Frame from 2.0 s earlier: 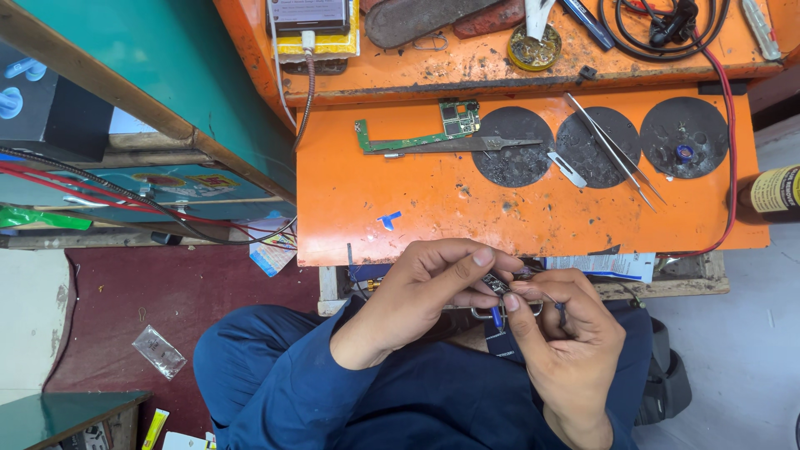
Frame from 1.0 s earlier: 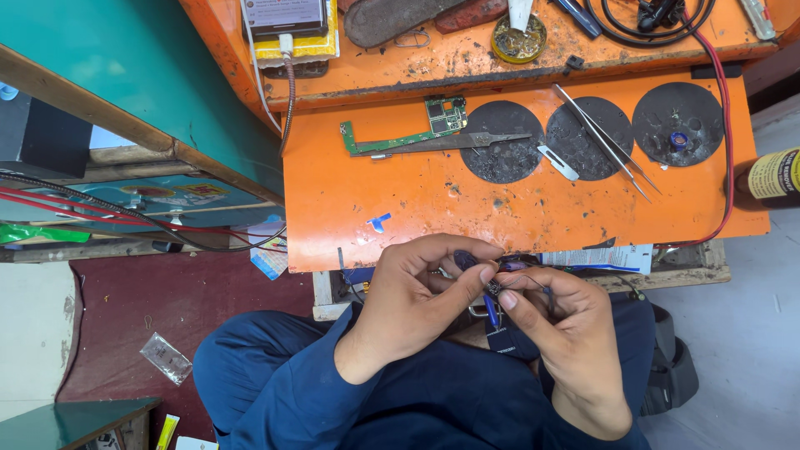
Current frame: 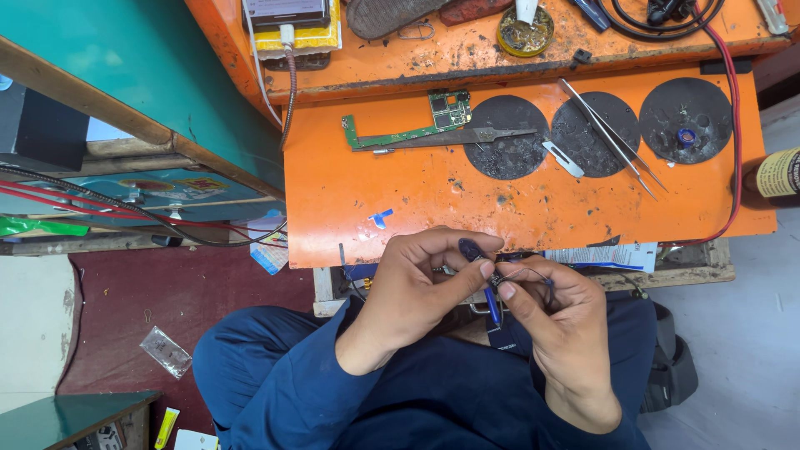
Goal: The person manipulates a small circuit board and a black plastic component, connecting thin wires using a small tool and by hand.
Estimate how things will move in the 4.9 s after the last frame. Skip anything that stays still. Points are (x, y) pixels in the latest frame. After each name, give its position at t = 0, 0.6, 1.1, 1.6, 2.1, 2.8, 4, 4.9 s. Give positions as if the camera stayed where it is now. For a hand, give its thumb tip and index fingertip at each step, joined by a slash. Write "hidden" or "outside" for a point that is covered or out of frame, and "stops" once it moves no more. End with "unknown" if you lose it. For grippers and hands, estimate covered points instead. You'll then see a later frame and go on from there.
black earphone housing with small circuit board and wires: (488, 269) (484, 268) (475, 268) (485, 273) (491, 272) (508, 299) (491, 286) (486, 291)
left hand: (488, 269)/(495, 244) (485, 268)/(490, 244) (471, 266)/(468, 253) (484, 273)/(473, 237) (484, 271)/(497, 259) (525, 329)/(537, 285) (500, 289)/(498, 273) (501, 304)/(509, 294)
right hand: (505, 290)/(508, 270) (503, 291)/(507, 262) (544, 317)/(545, 295) (517, 350)/(520, 336) (536, 310)/(546, 299) (543, 301)/(562, 302) (523, 304)/(534, 293) (513, 306)/(527, 290)

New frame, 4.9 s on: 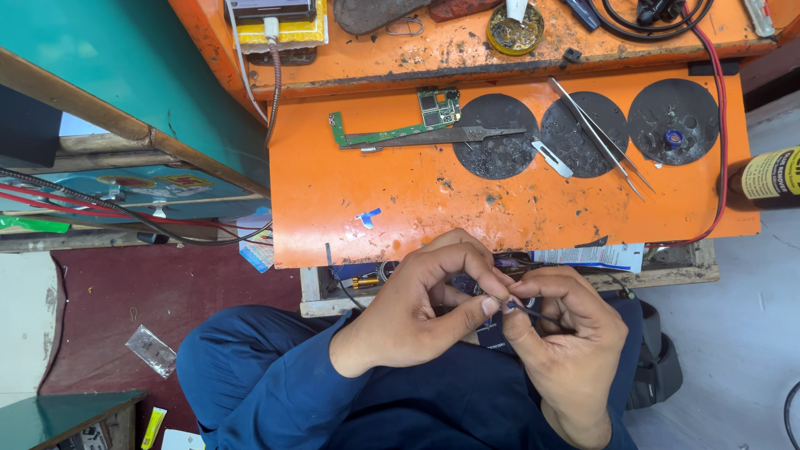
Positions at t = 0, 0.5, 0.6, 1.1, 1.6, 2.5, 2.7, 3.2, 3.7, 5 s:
black earphone housing with small circuit board and wires: (478, 290) (472, 290) (472, 290) (469, 292) (480, 291) (467, 294) (478, 294) (506, 299) (504, 288) (492, 277)
left hand: (492, 304)/(500, 294) (476, 303)/(474, 295) (474, 302)/(472, 293) (484, 307)/(473, 295) (503, 314)/(472, 292) (495, 304)/(474, 293) (495, 309)/(485, 290) (511, 319)/(504, 272) (508, 307)/(503, 274) (497, 293)/(493, 259)
right hand: (504, 305)/(519, 289) (497, 317)/(514, 289) (498, 312)/(514, 288) (508, 316)/(520, 301) (506, 315)/(523, 304) (525, 325)/(525, 313) (521, 331)/(523, 321) (520, 336)/(517, 325) (513, 317)/(512, 308) (506, 320)/(499, 305)

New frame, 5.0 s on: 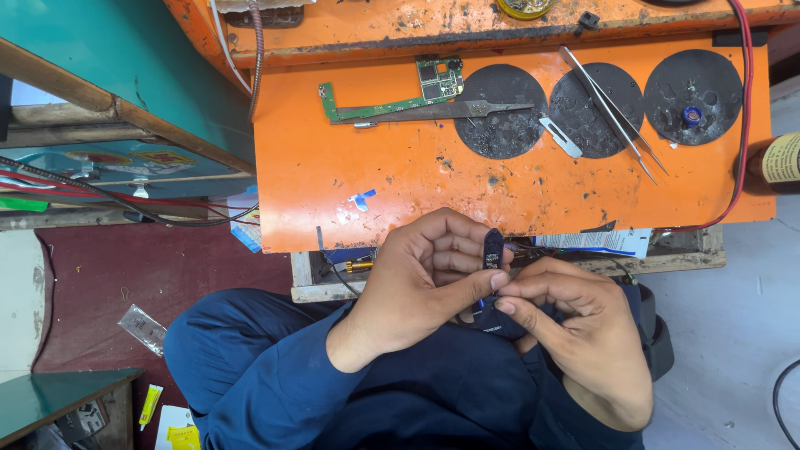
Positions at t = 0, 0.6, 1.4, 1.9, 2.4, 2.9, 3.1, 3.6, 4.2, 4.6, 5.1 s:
black earphone housing with small circuit board and wires: (491, 260) (493, 252) (429, 263) (392, 260) (403, 264) (406, 268) (409, 272) (408, 283) (400, 295) (409, 285) (417, 275)
slim glossy dark blue plastic cover: outside outside outside outside outside outside (576, 208) hidden hidden hidden (475, 301)
left hand: (496, 277)/(493, 241) (498, 276)/(493, 240) (414, 311)/(432, 288) (385, 310)/(406, 291) (394, 307)/(410, 291) (394, 312)/(405, 292) (396, 316)/(407, 289) (391, 316)/(387, 291) (388, 318)/(385, 309) (390, 315)/(387, 307) (392, 308)/(387, 302)
right hand: (504, 304)/(496, 289) (497, 293)/(511, 280) (443, 299)/(451, 287) (448, 277)/(459, 255) outside outside (553, 226)/(564, 185) (452, 377)/(459, 372) (445, 369)/(393, 301) (415, 318)/(409, 306) (428, 299)/(434, 295)

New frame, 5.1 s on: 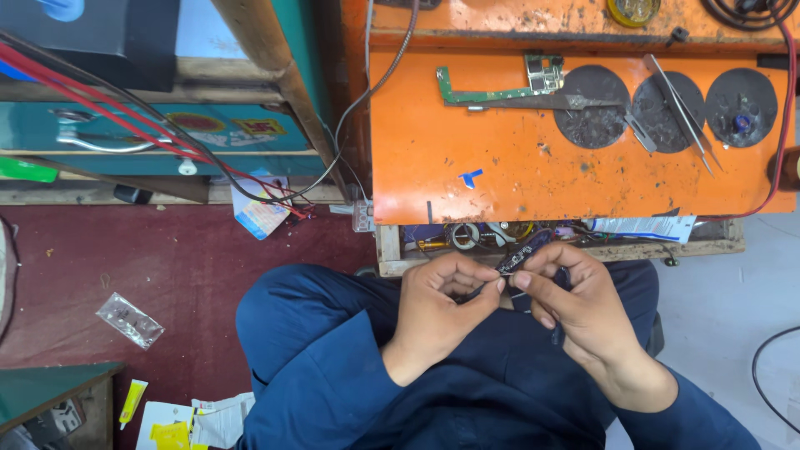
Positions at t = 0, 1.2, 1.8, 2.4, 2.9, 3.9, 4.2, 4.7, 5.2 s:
black earphone housing with small circuit board and wires: (518, 257) (512, 243) (482, 232) (493, 247) (495, 251) (506, 264) (503, 265) (500, 265) (497, 260)
slim glossy dark blue plastic cover: (561, 285) (571, 298) (590, 313) (573, 316) (559, 314) (560, 309) (557, 304) (561, 313) hidden
left hand: (498, 288)/(491, 282) (494, 287)/(495, 265) (481, 276)/(481, 254) (494, 288)/(507, 264) (489, 303)/(491, 275) (490, 277)/(491, 275) (486, 275)/(485, 277) (483, 274)/(482, 277) (488, 288)/(482, 288)
right hand: (523, 281)/(529, 278) (518, 295)/(525, 267) (530, 297)/(540, 274) (525, 301)/(530, 292) (513, 299)/(513, 287) (510, 289)/(519, 278) (512, 288)/(514, 275) (508, 292)/(523, 270) (488, 301)/(506, 278)

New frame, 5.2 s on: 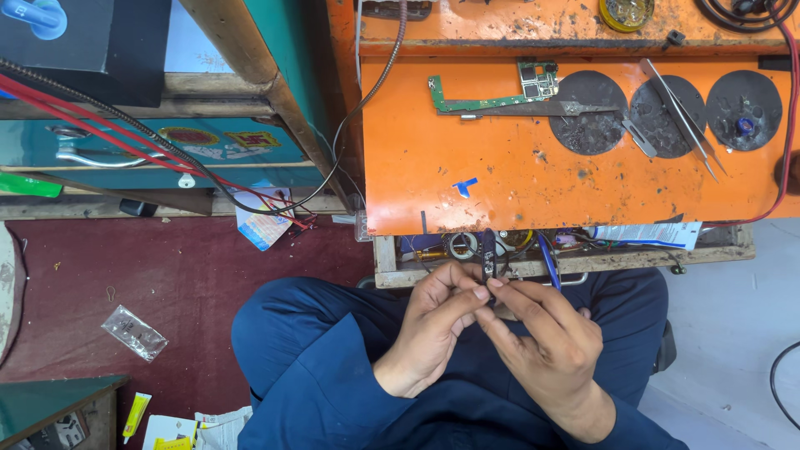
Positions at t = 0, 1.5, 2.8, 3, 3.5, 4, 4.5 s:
black earphone housing with small circuit board and wires: (489, 264) (499, 314) (516, 276) (520, 274) (510, 270) (501, 265) (506, 280)
slim glossy dark blue plastic cover: hidden hidden (551, 300) (554, 297) (548, 302) (541, 309) (539, 312)
left hand: (480, 292)/(474, 293) (500, 333)/(509, 302) (493, 301)/(491, 292) (493, 300)/(489, 296) (488, 298)/(486, 294) (482, 292)/(478, 288) (485, 306)/(477, 299)
right hand: (480, 306)/(497, 282) (538, 335)/(507, 320) (507, 297)/(505, 288) (513, 291)/(509, 284) (509, 292)/(503, 281) (503, 299)/(497, 281) (503, 309)/(508, 304)

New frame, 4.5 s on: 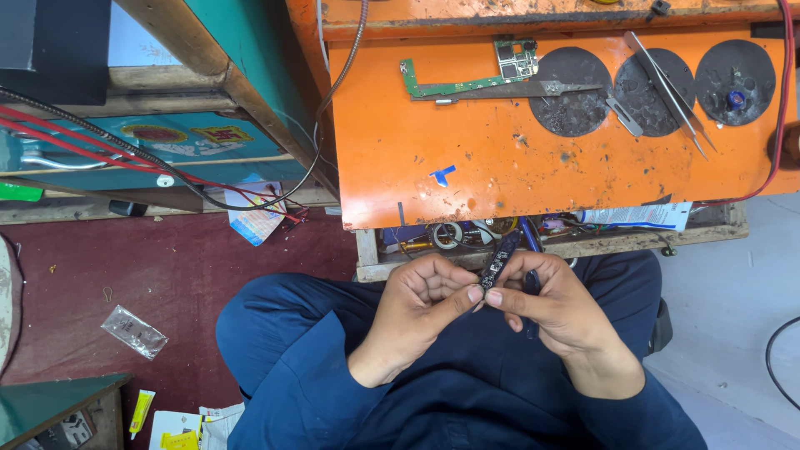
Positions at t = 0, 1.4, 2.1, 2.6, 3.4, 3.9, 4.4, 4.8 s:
black earphone housing with small circuit board and wires: (496, 266) (494, 279) (483, 290) (474, 275) (468, 265) (468, 264) (468, 272) (473, 273)
slim glossy dark blue plastic cover: (531, 297) (540, 299) (536, 291) (539, 300) (530, 300) (525, 305) (521, 310) (517, 314)
left hand: (474, 293)/(467, 287) (477, 321)/(486, 308) (470, 313)/(478, 296) (489, 305)/(491, 288) (461, 292)/(470, 288) (460, 290)/(464, 291) (454, 294)/(462, 294) (453, 292)/(465, 287)
right hand: (494, 296)/(500, 290) (496, 302)/(492, 296) (485, 305)/(482, 301) (501, 306)/(500, 299) (557, 289)/(527, 246) unknown

